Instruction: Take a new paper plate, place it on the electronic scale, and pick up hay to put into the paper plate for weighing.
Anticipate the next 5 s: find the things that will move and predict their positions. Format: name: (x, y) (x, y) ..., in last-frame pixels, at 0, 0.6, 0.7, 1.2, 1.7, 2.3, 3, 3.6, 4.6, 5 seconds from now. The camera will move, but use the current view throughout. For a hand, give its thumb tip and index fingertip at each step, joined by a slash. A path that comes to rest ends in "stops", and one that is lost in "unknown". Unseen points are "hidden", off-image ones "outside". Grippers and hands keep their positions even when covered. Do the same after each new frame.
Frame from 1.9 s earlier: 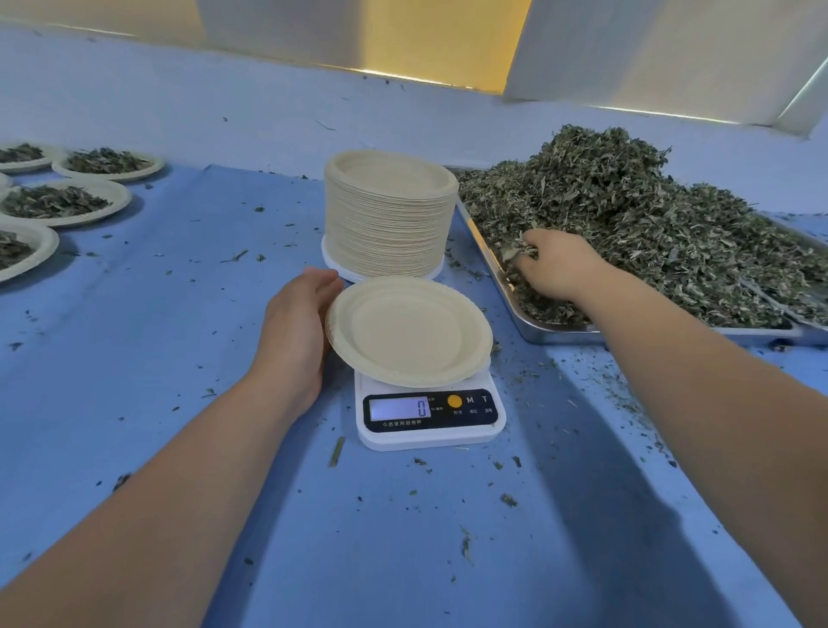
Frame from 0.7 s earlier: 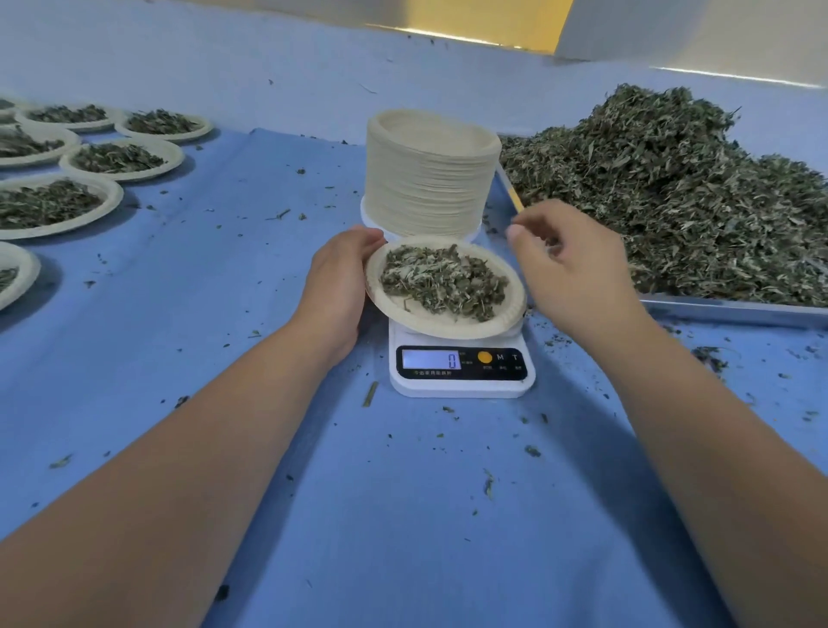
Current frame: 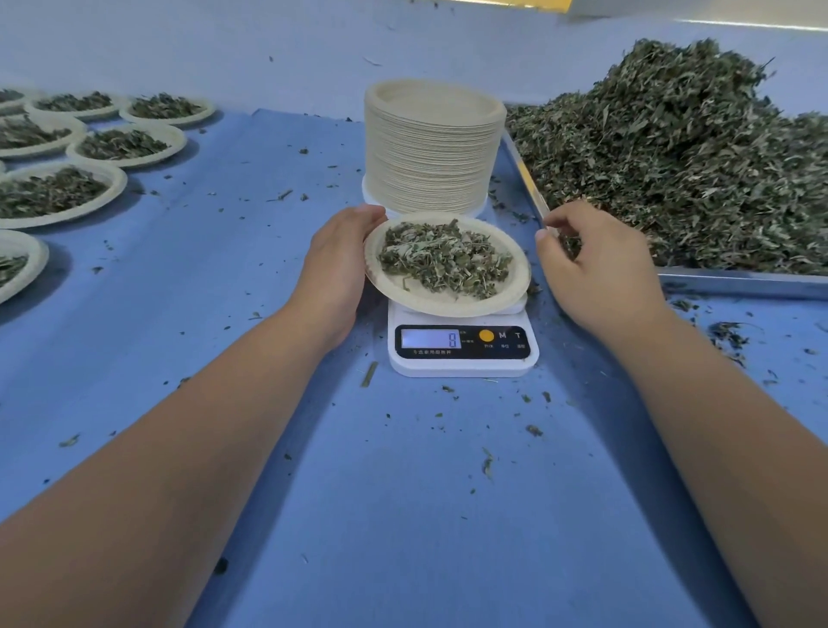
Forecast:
pinch of dried green hay: hidden hidden (470, 258) (471, 219) (487, 195) (603, 177) hidden hidden hidden hidden
left hand: (377, 211)/(395, 220) (379, 221)/(405, 207) (380, 220)/(406, 208) (381, 219)/(403, 209) (379, 219)/(400, 213) (382, 214)/(391, 203) (378, 214)/(395, 217) (377, 214)/(393, 218) (377, 210)/(394, 210) (379, 212)/(402, 214)
right hand: (545, 227)/(547, 220) (449, 259)/(451, 218) (449, 268)/(445, 230) (487, 222)/(481, 204) (508, 205)/(508, 177) (611, 189)/(615, 167) (498, 237)/(495, 211) (401, 234)/(401, 233) (609, 158)/(600, 174) (530, 231)/(519, 249)

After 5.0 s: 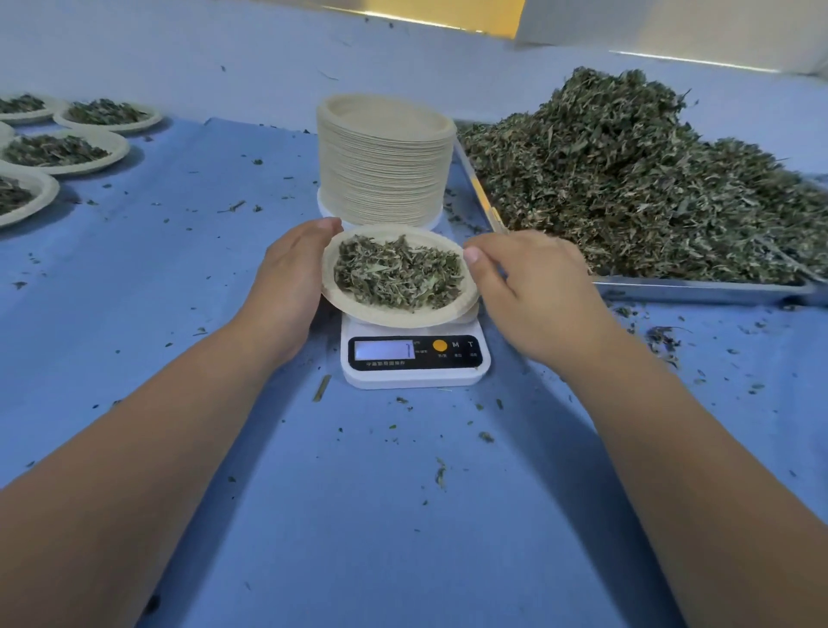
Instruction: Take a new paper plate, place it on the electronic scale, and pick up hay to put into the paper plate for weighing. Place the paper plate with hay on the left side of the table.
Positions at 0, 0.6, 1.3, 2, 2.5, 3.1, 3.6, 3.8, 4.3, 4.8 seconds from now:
beige paper plate: (400, 274) (289, 282) outside outside outside stops
beige paper plate: (386, 119) (386, 119) (386, 119) (386, 119) (386, 119) (386, 119) (386, 119) (386, 119) (393, 113) (402, 107)
handful of dried green hay: (397, 272) (276, 282) outside outside outside stops
left hand: (331, 224)/(355, 226) (202, 244)/(229, 231) outside outside outside/(54, 270) (388, 188)/(393, 146) (364, 152)/(387, 155) (364, 148)/(385, 153) (372, 140)/(417, 102) (401, 117)/(405, 103)
right hand: (478, 243)/(470, 260) (333, 327)/(351, 300) outside outside (37, 372)/(28, 340) (469, 266)/(466, 233) (461, 268)/(461, 230) (465, 265)/(465, 227) (482, 259)/(514, 269) (475, 233)/(515, 293)

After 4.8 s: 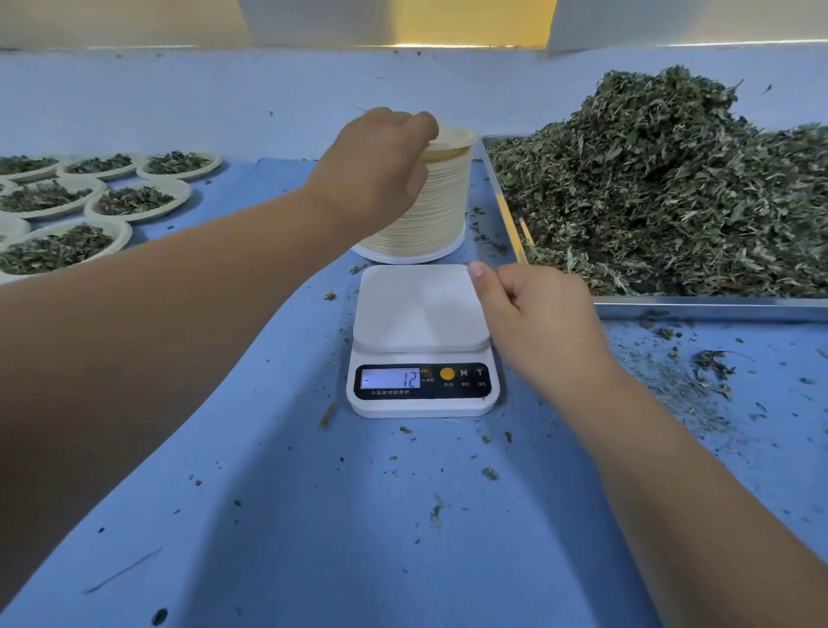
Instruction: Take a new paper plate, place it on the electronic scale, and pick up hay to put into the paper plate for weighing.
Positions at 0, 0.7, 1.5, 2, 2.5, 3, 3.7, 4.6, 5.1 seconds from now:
beige paper plate: (417, 136) (437, 170) (412, 289) (414, 293) (407, 297) stops
handful of dried green hay: hidden hidden hidden hidden hidden hidden hidden (495, 230) (373, 304)
left hand: (408, 148)/(413, 134) (367, 196)/(383, 189) (320, 296)/(350, 283) (326, 330)/(342, 249) (322, 339)/(363, 295) (321, 325)/(330, 266) (329, 309)/(336, 268) (324, 325)/(349, 275) (330, 332)/(369, 280)
right hand: (478, 260)/(521, 320) (500, 277)/(542, 310) (504, 287)/(542, 313) (496, 291)/(532, 319) (489, 294)/(527, 322) (513, 281)/(524, 300) (511, 249)/(543, 267) (508, 167)/(524, 212) (371, 253)/(382, 262)

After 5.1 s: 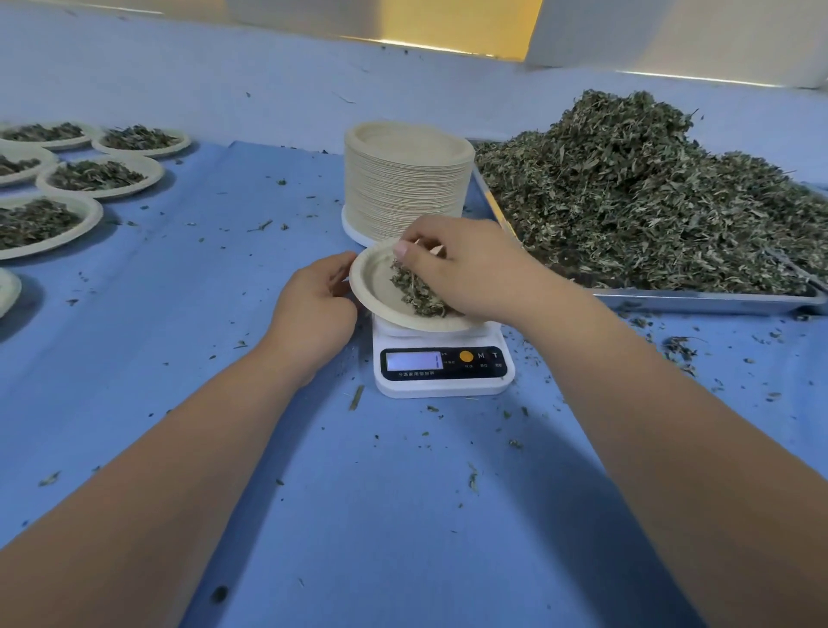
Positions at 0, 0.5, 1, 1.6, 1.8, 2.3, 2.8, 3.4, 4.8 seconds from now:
pinch of dried green hay: hidden hidden hidden hidden (418, 257) (436, 215) (549, 229) hidden hidden
right hand: (399, 240)/(403, 250) (512, 241)/(499, 261) (510, 247)/(497, 268) (402, 271)/(410, 235) (403, 256)/(408, 252) (424, 197)/(425, 197) (537, 211)/(546, 199) (410, 295)/(405, 265) (545, 229)/(535, 218)

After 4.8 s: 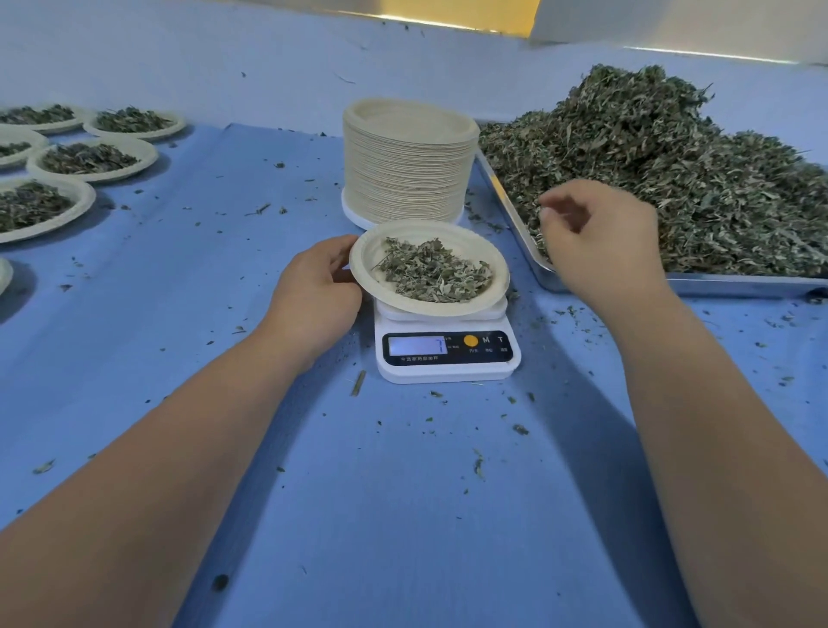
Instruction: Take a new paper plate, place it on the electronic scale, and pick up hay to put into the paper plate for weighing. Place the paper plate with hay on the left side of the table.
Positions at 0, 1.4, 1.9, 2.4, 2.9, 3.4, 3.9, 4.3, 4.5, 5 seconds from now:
beige paper plate: (430, 268) (333, 251) (264, 238) (224, 173) (210, 135) (213, 127) (221, 128) stops
handful of dried green hay: (433, 271) (323, 256) (254, 242) (213, 173) (208, 135) (213, 127) stops
left hand: (350, 301)/(392, 245) (261, 242)/(283, 226) (193, 237)/(202, 224) (154, 181)/(153, 172) (154, 168)/(167, 149) unknown
right hand: (553, 209)/(542, 198) (378, 280)/(389, 258) (277, 265)/(315, 264) (221, 192)/(255, 185) (208, 149)/(243, 147) (210, 145)/(251, 138) (220, 171)/(262, 152) (255, 213)/(277, 201) (290, 239)/(302, 251) (512, 237)/(498, 219)

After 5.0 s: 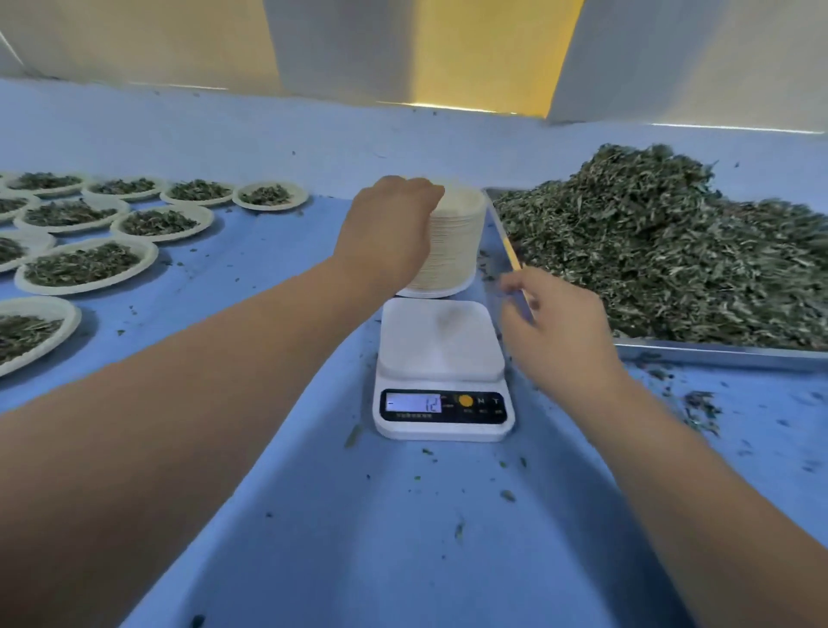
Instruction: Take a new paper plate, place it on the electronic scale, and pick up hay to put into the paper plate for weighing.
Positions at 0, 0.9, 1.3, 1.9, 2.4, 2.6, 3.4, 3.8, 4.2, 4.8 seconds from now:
beige paper plate: (446, 198) (446, 198) (446, 198) (437, 190) (428, 190) (431, 190) (441, 192) stops
left hand: (404, 214)/(426, 197) (401, 212)/(419, 209) (399, 215)/(417, 213) (404, 204)/(444, 179) (374, 199)/(393, 190) (386, 205)/(402, 196) (450, 191)/(425, 212) (444, 193)/(418, 215) (454, 202)/(464, 191) (451, 204)/(459, 195)
right hand: (509, 303)/(497, 285) (558, 320)/(539, 321) (569, 323)/(548, 327) (562, 322)/(544, 327) stops

